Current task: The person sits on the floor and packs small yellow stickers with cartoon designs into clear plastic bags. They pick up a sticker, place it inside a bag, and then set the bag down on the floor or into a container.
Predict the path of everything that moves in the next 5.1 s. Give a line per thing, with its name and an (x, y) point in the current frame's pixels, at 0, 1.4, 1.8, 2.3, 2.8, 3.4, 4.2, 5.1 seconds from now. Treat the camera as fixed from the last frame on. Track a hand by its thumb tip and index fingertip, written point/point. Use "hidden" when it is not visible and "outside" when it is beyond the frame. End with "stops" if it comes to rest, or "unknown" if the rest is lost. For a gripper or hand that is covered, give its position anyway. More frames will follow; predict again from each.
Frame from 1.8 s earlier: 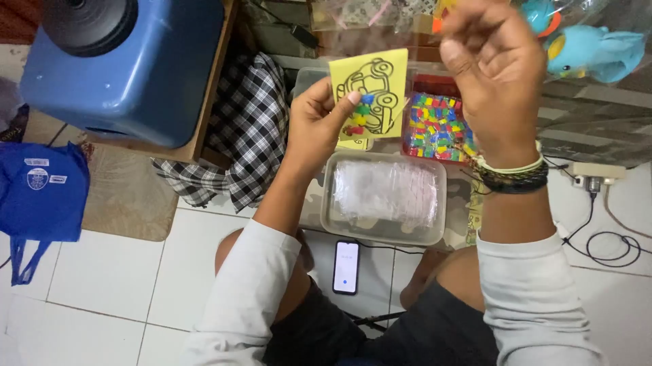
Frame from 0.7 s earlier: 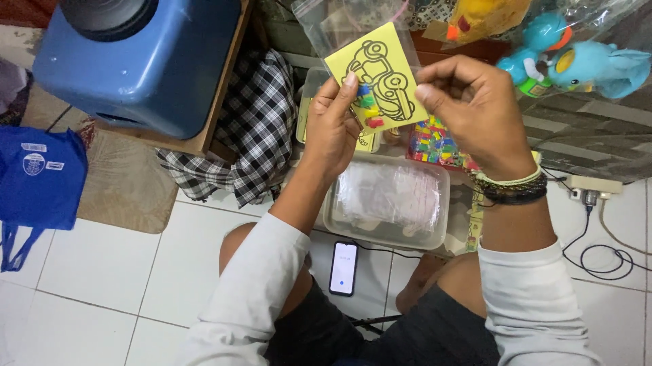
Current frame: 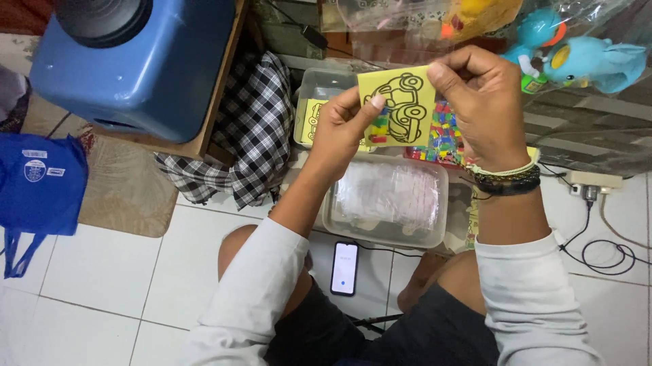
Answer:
bagged yellow car sticker: (397, 106) (390, 124) (381, 117) (376, 118) (375, 121) (379, 127) (382, 119) (451, 134)
left hand: (379, 103)/(388, 92) (376, 113)/(383, 90) (366, 104)/(372, 79) (376, 104)/(380, 77) (361, 106)/(365, 96) (356, 114)/(359, 106) (360, 99)/(358, 77) (404, 117)/(403, 119)
right hand: (433, 73)/(433, 73) (430, 81)/(418, 89) (415, 94)/(443, 40) (401, 100)/(405, 81) (401, 107)/(403, 96) (407, 101)/(408, 102) (401, 105)/(407, 105) (458, 129)/(461, 124)

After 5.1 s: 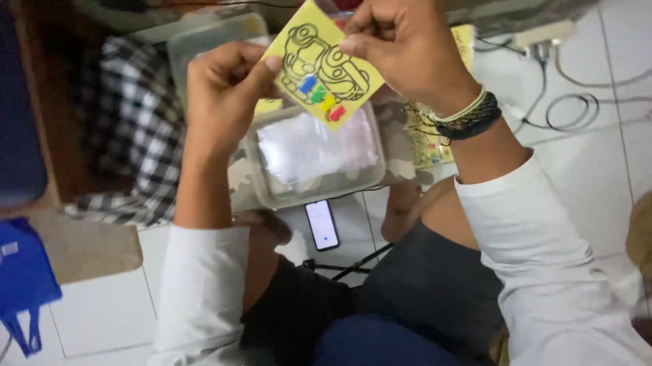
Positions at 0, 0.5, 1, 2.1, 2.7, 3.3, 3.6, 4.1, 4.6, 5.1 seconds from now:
bagged yellow car sticker: (322, 66) (490, 24) (456, 129) (460, 132) (460, 132) (460, 132) (460, 132) (460, 132) hidden hidden
clear plastic bag: hidden hidden hidden hidden hidden (324, 121) (320, 122) (293, 102) (322, 72) (329, 111)
left hand: (275, 60)/(278, 63) (317, 69)/(316, 69) (292, 148)/(290, 127) (303, 138)/(302, 119) (311, 149)/(307, 124) (305, 139)/(308, 134) (301, 132)/(300, 128) (287, 101)/(276, 74) (290, 120)/(279, 98) (324, 133)/(330, 121)
right hand: (348, 48)/(348, 41) (506, 22)/(517, 15) (464, 135)/(467, 136) (423, 165)/(426, 168) (504, 89)/(507, 75) (355, 112)/(350, 99) (335, 128)/(347, 105) (313, 117)/(316, 114) (367, 48)/(370, 48) (336, 96)/(328, 81)

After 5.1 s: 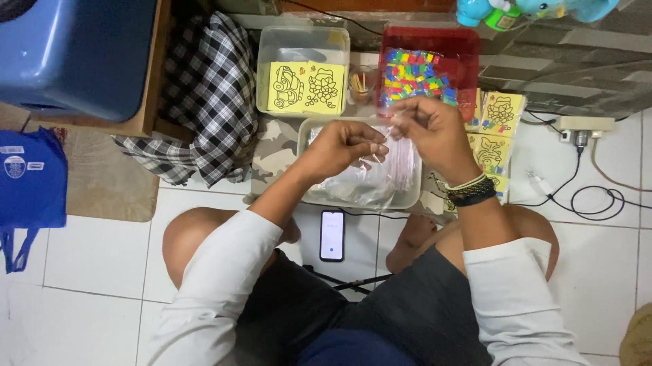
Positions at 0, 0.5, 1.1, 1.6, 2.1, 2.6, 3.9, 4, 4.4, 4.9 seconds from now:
clear plastic bag: (385, 130) (380, 108) (372, 107) (246, 42) (227, 52) (240, 51) (294, 61) (315, 74) (366, 101) (365, 102)
yellow flower sticker: (324, 87) (324, 87) (324, 87) (324, 87) (316, 102) (321, 98) (411, 30) (419, 33) (403, 49) (376, 82)
left hand: (374, 148)/(382, 140) (363, 138)/(364, 127) (343, 122)/(349, 110) (242, 60)/(236, 51) (220, 69)/(210, 62) (232, 68)/(225, 55) (292, 80)/(287, 67) (314, 91)/(312, 81) (351, 106)/(351, 98) (346, 109)/(344, 108)
right hand: (396, 119)/(393, 105) (383, 131)/(391, 107) (399, 111)/(403, 121) (327, 91)/(322, 78) (324, 100)/(307, 82) (324, 109)/(331, 78) (427, 41)/(434, 47) (433, 45)/(439, 50) (432, 55)/(434, 54) (411, 72)/(404, 55)

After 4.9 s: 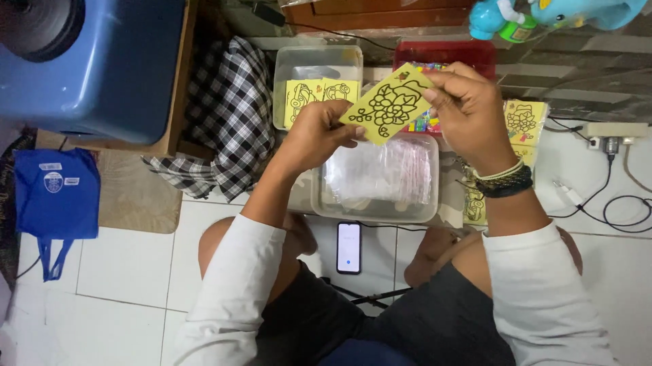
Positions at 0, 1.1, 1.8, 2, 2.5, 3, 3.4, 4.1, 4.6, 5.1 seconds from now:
clear plastic bag: (381, 124) (366, 124) (383, 115) (382, 115) (372, 104) (344, 86) (341, 73) (340, 71) (372, 99) (370, 98)
yellow flower sticker: (391, 104) (358, 147) (370, 137) (369, 136) (360, 124) (335, 109) (336, 99) (333, 99) (357, 110) (357, 111)
small multicolored packet strip: hidden hidden hidden hidden hidden hidden hidden (442, 80) (409, 103) (408, 59)
left hand: (362, 130)/(360, 130) (368, 129)/(372, 111) (367, 143)/(366, 134) (365, 142)/(362, 134) (352, 129)/(348, 117) (325, 112)/(320, 103) (334, 105)/(325, 97) (330, 103)/(323, 100) (347, 116)/(336, 113) (356, 114)/(333, 118)
right hand: (426, 95)/(419, 78) (386, 130)/(393, 111) (394, 110)/(394, 103) (394, 113)/(394, 113) (406, 103)/(411, 105) (430, 123)/(425, 96) (433, 116)/(430, 110) (449, 83)/(439, 73) (408, 105)/(406, 100) (428, 49)/(425, 40)

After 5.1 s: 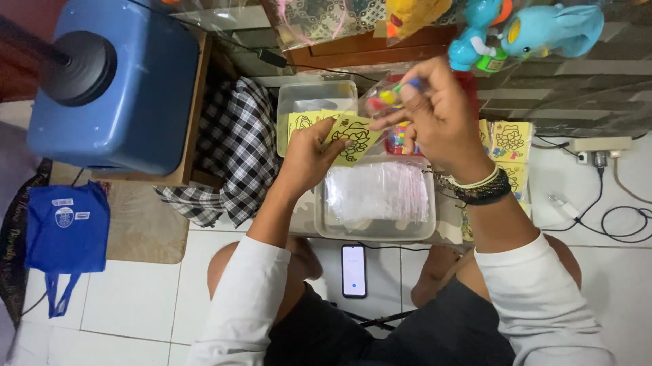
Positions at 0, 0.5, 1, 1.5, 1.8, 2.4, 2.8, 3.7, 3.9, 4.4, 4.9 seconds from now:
clear plastic bag: (363, 128) (366, 132) (375, 134) (371, 130) (370, 132) (367, 132) (366, 132) (344, 102) (334, 97) (319, 87) (312, 81)
yellow flower sticker: (352, 139) (357, 146) (366, 153) (362, 149) (363, 151) (359, 148) (358, 150) (339, 120) (332, 113) (318, 106) (312, 106)
small multicolored packet strip: (393, 95) (381, 121) (376, 139) (360, 133) (357, 134) (349, 133) (345, 140) (330, 127) (323, 120) (307, 117) (302, 117)
left hand: (352, 142)/(331, 147) (351, 152)/(340, 149) (361, 157)/(359, 147) (358, 149)/(358, 137) (356, 151)/(361, 137) (354, 149)/(357, 136) (353, 149)/(356, 138) (337, 132)/(330, 119) (328, 127)/(321, 110) (310, 125)/(301, 103) (309, 125)/(300, 103)
right hand: (409, 86)/(406, 78) (383, 121)/(384, 117) (390, 123)/(386, 116) (374, 133)/(372, 115) (373, 126)/(369, 118) (369, 122)/(366, 119) (365, 126)/(361, 129) (450, 94)/(446, 94) (436, 112)/(434, 108) (372, 121)/(389, 95) (383, 125)/(384, 109)

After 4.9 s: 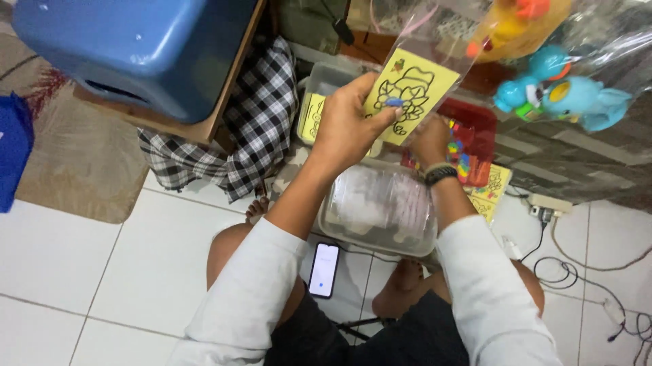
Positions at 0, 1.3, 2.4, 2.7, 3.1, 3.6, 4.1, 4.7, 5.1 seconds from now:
clear plastic bag: (422, 71) (478, 122) (470, 125) (469, 126) (468, 127) (463, 132) (464, 129) (461, 113) (448, 127)
yellow flower sticker: (410, 97) (455, 140) (451, 146) (448, 146) (448, 148) (445, 148) (447, 143) (449, 134) (440, 142)
small multicolored packet strip: (392, 105) (443, 144) (435, 154) (433, 156) (432, 158) (431, 159) (428, 155) (432, 149) (429, 147)
small wooden stick: hidden hidden (467, 120) (466, 122) (463, 123) (455, 128) hidden hidden hidden
left hand: (398, 115)/(396, 89) (453, 150)/(448, 136) (453, 140)/(448, 130) (451, 141)/(446, 130) (450, 141)/(445, 134) (450, 141)/(446, 132) (445, 141)/(440, 134) (447, 131)/(445, 121) (448, 119)/(452, 119)
right hand: (415, 133)/(419, 118) (498, 111)/(503, 102) (483, 125)/(483, 116) (481, 123)/(480, 112) (479, 125)/(477, 115) (472, 129)/(470, 123) (494, 128)/(495, 107) (493, 117)/(491, 113) (473, 129)/(471, 126)

